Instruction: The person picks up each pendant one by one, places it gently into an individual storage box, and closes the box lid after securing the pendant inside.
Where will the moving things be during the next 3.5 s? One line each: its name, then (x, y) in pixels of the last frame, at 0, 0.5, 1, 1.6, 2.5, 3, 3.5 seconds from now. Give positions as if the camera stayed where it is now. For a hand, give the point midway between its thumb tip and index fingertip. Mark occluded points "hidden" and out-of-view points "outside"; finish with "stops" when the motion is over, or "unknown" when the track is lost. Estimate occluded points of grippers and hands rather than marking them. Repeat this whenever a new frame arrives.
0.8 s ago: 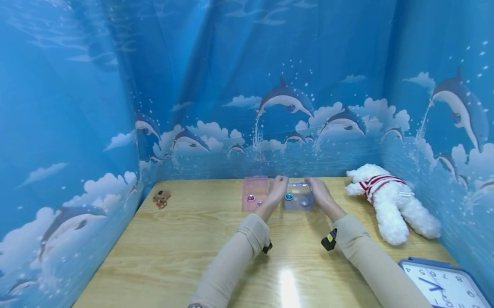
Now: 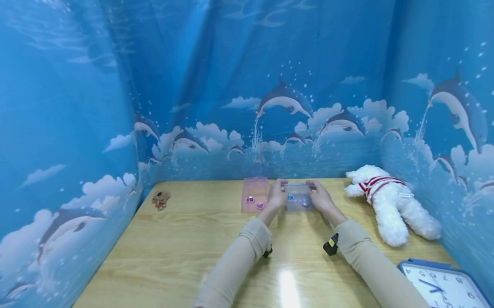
left hand: (286, 189) (286, 188) (257, 169) (242, 179) (240, 174) (242, 182) (241, 187)
right hand: (307, 186) (308, 185) (296, 167) (265, 176) (266, 172) (264, 182) (266, 187)

